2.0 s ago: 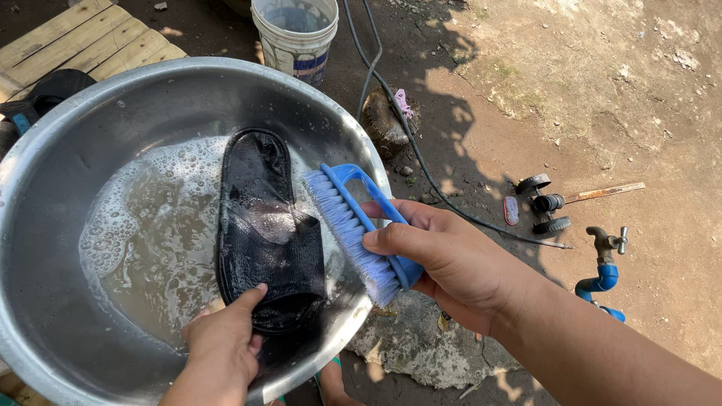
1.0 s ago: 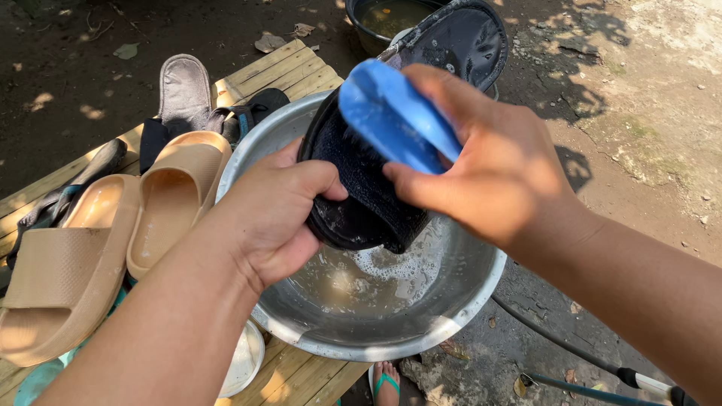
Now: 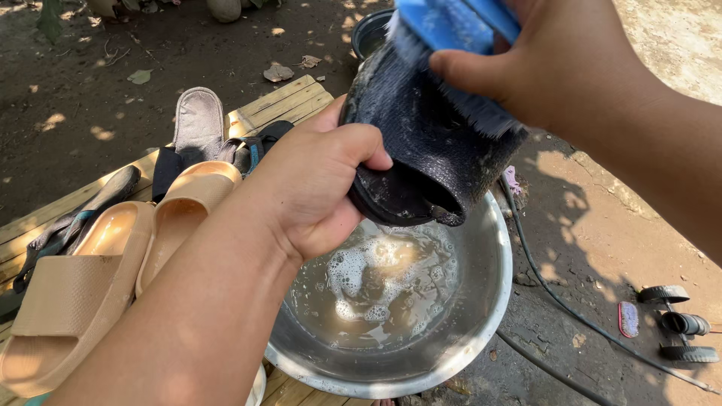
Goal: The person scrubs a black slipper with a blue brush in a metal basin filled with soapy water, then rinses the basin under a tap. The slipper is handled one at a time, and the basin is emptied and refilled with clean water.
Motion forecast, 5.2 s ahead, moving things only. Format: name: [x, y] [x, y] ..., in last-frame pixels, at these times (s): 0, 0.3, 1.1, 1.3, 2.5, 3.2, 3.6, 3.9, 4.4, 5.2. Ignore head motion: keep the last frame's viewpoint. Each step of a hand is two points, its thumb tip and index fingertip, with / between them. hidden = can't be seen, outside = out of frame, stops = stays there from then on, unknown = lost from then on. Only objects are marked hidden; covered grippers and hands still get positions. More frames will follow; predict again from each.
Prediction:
black slipper: [429, 130] [395, 167] [324, 65] [354, 79] [429, 127] [351, 109] [365, 118] [347, 100] [345, 96] [319, 97]
blue scrub brush: [457, 45] [389, 90] [366, 118] [418, 78] [470, 36] [494, 37] [454, 100] [461, 45] [387, 109] [392, 114]
left hand: [376, 162]/[393, 113] [361, 150]/[374, 108] [280, 86]/[312, 88] [308, 79]/[335, 79] [377, 144]/[388, 120] [328, 163]/[292, 75] [361, 197]/[319, 87] [278, 113]/[278, 95] [362, 87]/[359, 109] [287, 115]/[278, 149]
right hand: [428, 83]/outside [396, 143]/[400, 42] [351, 160]/[371, 69] [406, 121]/[433, 67] [394, 45]/outside [456, 116]/[451, 91] [427, 137]/[429, 133] [392, 74]/[407, 3] [378, 167]/[405, 66] [378, 161]/[404, 61]

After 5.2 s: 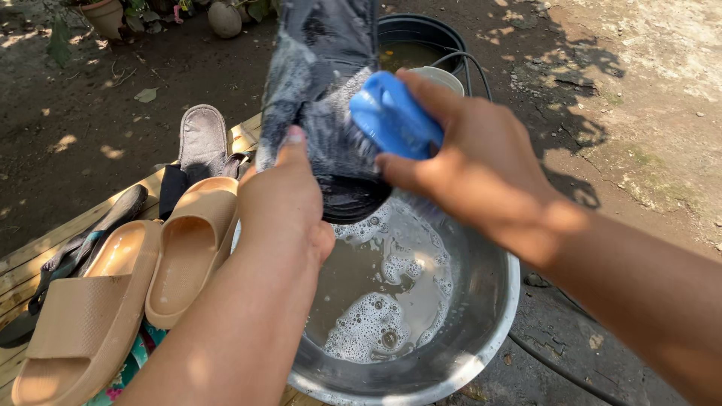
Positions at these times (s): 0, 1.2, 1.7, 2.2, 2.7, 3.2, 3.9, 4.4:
black slipper: [322, 107] [386, 164] [362, 196] [294, 103] [328, 103] [379, 102] [384, 141] [345, 85]
blue scrub brush: [395, 124] [521, 85] [498, 135] [408, 169] [446, 162] [413, 152] [416, 120] [378, 144]
left hand: [290, 126]/[282, 158] [330, 167]/[315, 200] [300, 196]/[304, 180] [294, 133]/[339, 129] [318, 126]/[360, 120] [331, 91]/[426, 101] [353, 94]/[444, 108] [311, 100]/[385, 104]
right hand: [381, 172]/[406, 71] [503, 66]/[520, 82] [473, 129]/[459, 146] [404, 161]/[373, 165] [456, 118]/[459, 134] [404, 180]/[423, 92] [390, 142]/[413, 42] [367, 167]/[385, 55]

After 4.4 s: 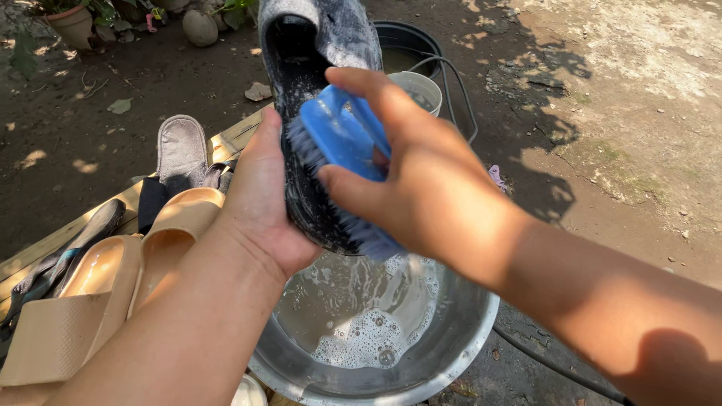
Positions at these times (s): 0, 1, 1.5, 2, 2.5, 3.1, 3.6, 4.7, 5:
black slipper: [310, 96] [283, 105] [282, 116] [286, 112] [352, 159] [336, 127] [361, 122] [380, 128] [356, 145]
blue scrub brush: [344, 152] [328, 192] [326, 210] [336, 182] [378, 121] [393, 162] [402, 184] [497, 99] [421, 107]
left hand: [277, 113]/[352, 113] [243, 122]/[329, 125] [240, 134]/[317, 141] [251, 110]/[349, 106] [304, 115]/[397, 126] [284, 107]/[367, 112] [346, 148]/[354, 141] [330, 160]/[332, 126] [323, 165]/[326, 134]
right hand: [335, 174]/[344, 65] [324, 223]/[328, 123] [330, 242]/[331, 146] [327, 192]/[331, 90] [352, 136]/[374, 35] [352, 186]/[369, 77] [383, 164]/[414, 106] [444, 107]/[479, 38] [401, 143]/[433, 65]

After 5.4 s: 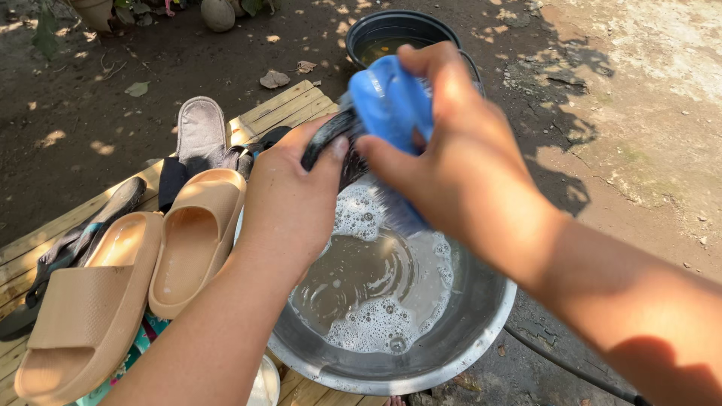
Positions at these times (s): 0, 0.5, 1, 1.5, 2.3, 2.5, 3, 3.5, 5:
black slipper: [341, 141] [326, 160] [364, 219] [359, 194] [370, 186] [352, 175] [361, 182] [357, 165] [411, 132]
blue scrub brush: [393, 124] [352, 114] [345, 112] [413, 122] [429, 138] [408, 149] [413, 146] [410, 150] [462, 171]
left hand: [343, 144]/[340, 120] [338, 144]/[331, 150] [329, 126]/[344, 124] [332, 131]/[324, 123] [362, 177]/[352, 162] [359, 159]/[359, 155] [371, 153]/[369, 148] [360, 141]/[363, 142] [358, 231]/[355, 146]
right hand: [369, 148]/[415, 55] [346, 159]/[370, 50] [317, 145]/[351, 18] [379, 125]/[428, 10] [407, 192]/[407, 128] [376, 152]/[411, 41] [395, 156]/[419, 54] [412, 159]/[436, 71] [460, 97]/[466, 130]

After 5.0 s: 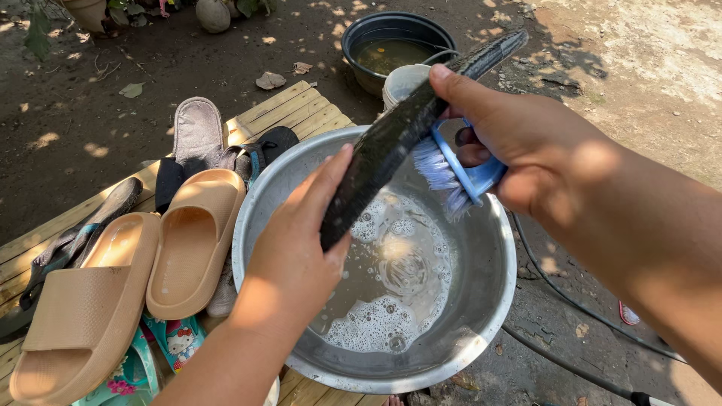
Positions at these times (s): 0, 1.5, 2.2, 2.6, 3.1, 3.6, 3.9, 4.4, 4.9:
black slipper: [404, 130] [398, 136] [355, 182] [390, 173] [394, 183] [409, 163] [405, 204] [393, 184] [350, 179]
blue scrub brush: [457, 167] [499, 85] [426, 152] [458, 139] [448, 152] [454, 140] [462, 158] [478, 120] [395, 134]
left hand: [355, 231]/[349, 147] [359, 176]/[347, 146] [344, 152]/[341, 127] [361, 148]/[353, 125] [372, 148]/[367, 141] [392, 184]/[408, 75] [418, 185]/[389, 42] [403, 186]/[395, 150] [365, 170]/[362, 134]
right hand: [452, 93]/[459, 126] [457, 79]/[494, 11] [413, 140]/[440, 89] [398, 116]/[437, 49] [433, 119]/[458, 88] [440, 93]/[440, 81] [445, 107]/[425, 122] [445, 82]/[481, 39] [362, 123]/[401, 37]

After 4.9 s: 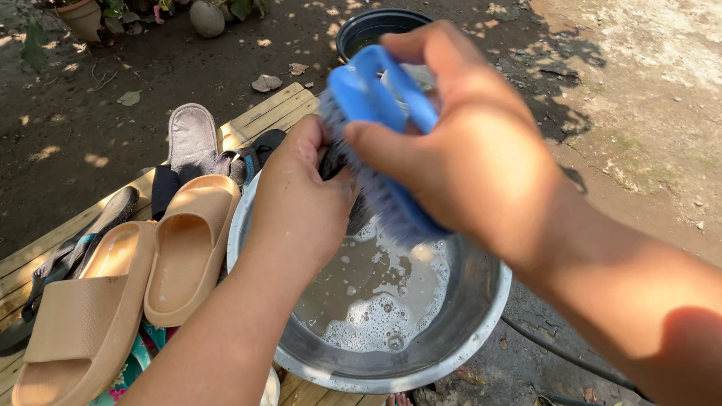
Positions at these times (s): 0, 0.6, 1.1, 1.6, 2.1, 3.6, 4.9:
black slipper: [344, 180] [344, 189] [346, 241] [337, 247] [349, 250] [390, 179] [332, 127]
blue scrub brush: [384, 135] [403, 158] [391, 192] [380, 212] [398, 217] [520, 155] [401, 199]
left hand: [358, 172]/[355, 136] [362, 177]/[333, 150] [352, 206]/[337, 177] [337, 202]/[314, 178] [353, 221]/[323, 195] [353, 179]/[346, 136] [282, 106]/[379, 125]
right hand: [350, 126]/[388, 40] [380, 135]/[404, 89] [360, 176]/[386, 121] [354, 190]/[378, 150] [375, 188]/[392, 168] [501, 132]/[540, 93] [376, 185]/[398, 107]

